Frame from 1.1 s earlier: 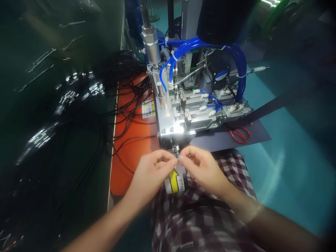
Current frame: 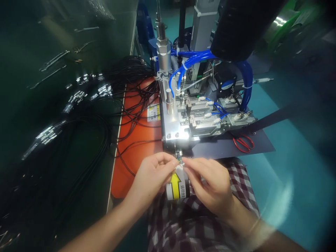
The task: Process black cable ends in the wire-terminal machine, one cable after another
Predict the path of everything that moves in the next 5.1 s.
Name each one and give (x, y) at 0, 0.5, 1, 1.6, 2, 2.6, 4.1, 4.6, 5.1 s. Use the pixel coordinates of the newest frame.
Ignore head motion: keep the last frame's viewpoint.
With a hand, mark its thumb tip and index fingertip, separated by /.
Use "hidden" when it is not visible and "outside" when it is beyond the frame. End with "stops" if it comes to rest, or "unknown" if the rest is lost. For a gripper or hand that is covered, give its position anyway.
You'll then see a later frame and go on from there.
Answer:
black cable with stripped end: (122, 160) (122, 162) (123, 159) (123, 160) (125, 159) (125, 159) (131, 149) stops
left hand: (180, 160)/(176, 170) (180, 160)/(177, 169) (180, 163)/(176, 172) (179, 165)/(178, 170) (180, 162)/(176, 170) (180, 164)/(177, 170) (170, 159)/(180, 153) stops
right hand: (189, 169)/(182, 162) (183, 163)/(184, 168) (183, 162)/(185, 168) (182, 161)/(184, 167) (181, 158)/(182, 165) (182, 160)/(186, 170) (185, 150)/(187, 157) stops

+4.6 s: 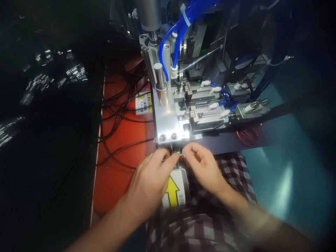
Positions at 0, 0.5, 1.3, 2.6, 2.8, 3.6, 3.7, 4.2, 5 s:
right hand: (183, 150)/(187, 160) (184, 150)/(187, 160) (184, 155)/(185, 159) (181, 151)/(183, 156) (180, 150)/(181, 154) (182, 158)/(182, 166) (181, 161)/(183, 167) (186, 157)/(187, 159) (183, 149)/(187, 159)

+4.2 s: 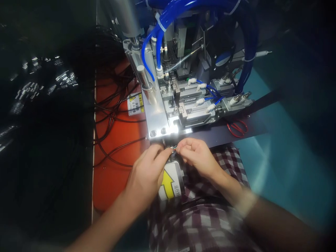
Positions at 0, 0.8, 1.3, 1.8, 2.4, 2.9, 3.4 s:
black cable with stripped end: (107, 155) (107, 155) (105, 156) (98, 161) (103, 158) (137, 139) (111, 135)
left hand: (162, 159)/(172, 152) (160, 161)/(168, 153) (160, 159)/(167, 153) (130, 168)/(140, 164) (124, 176)/(139, 163) (125, 137)/(137, 131) (47, 202)/(57, 199)
right hand: (178, 151)/(180, 153) (175, 144)/(180, 153) (173, 145)/(179, 155) (173, 146)/(180, 154) (191, 147)/(187, 156) (199, 181)/(205, 190) (207, 192)/(212, 203)

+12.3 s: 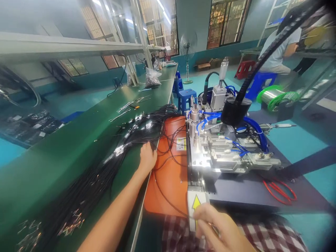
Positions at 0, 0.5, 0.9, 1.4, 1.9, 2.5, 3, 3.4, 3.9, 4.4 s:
black cable with stripped end: (159, 188) (161, 178) (167, 175) (167, 175) (167, 172) (169, 174) (170, 173) (169, 173) (169, 171) (164, 173)
left hand: (156, 148)/(152, 142) (205, 202)/(208, 208) (212, 192)/(214, 190) (206, 189)/(208, 186) (204, 187)/(202, 194) (210, 193)/(208, 197) (211, 196)/(208, 200) (211, 196)/(209, 200) (208, 192)/(207, 194) (202, 184)/(204, 182)
right hand: (198, 221)/(195, 224) (213, 209)/(213, 198) (214, 187)/(216, 195) (208, 187)/(209, 193) (206, 195)/(210, 205) (213, 192)/(214, 198) (214, 192)/(216, 202) (213, 197)/(215, 202) (212, 192)/(213, 197) (208, 182)/(208, 187)

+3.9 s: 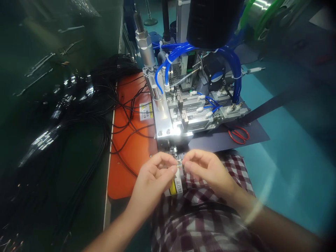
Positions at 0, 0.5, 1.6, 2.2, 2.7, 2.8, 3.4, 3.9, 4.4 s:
black cable with stripped end: (121, 158) (115, 161) (116, 163) (116, 162) (118, 158) (117, 159) (118, 161) (113, 171) (115, 165)
left hand: (178, 166)/(176, 168) (170, 159)/(173, 155) (178, 166)/(174, 169) (174, 155)/(172, 161) (174, 154)/(171, 159) (173, 154)/(171, 160) (174, 157)/(172, 165) (175, 162)/(174, 167) (173, 158)/(171, 166)
right hand: (182, 165)/(184, 169) (176, 156)/(178, 159) (176, 160)/(179, 166) (174, 158)/(175, 159) (174, 154)/(177, 161) (174, 154)/(177, 162) (178, 151)/(180, 161) (177, 156)/(181, 165) (175, 160)/(177, 164)

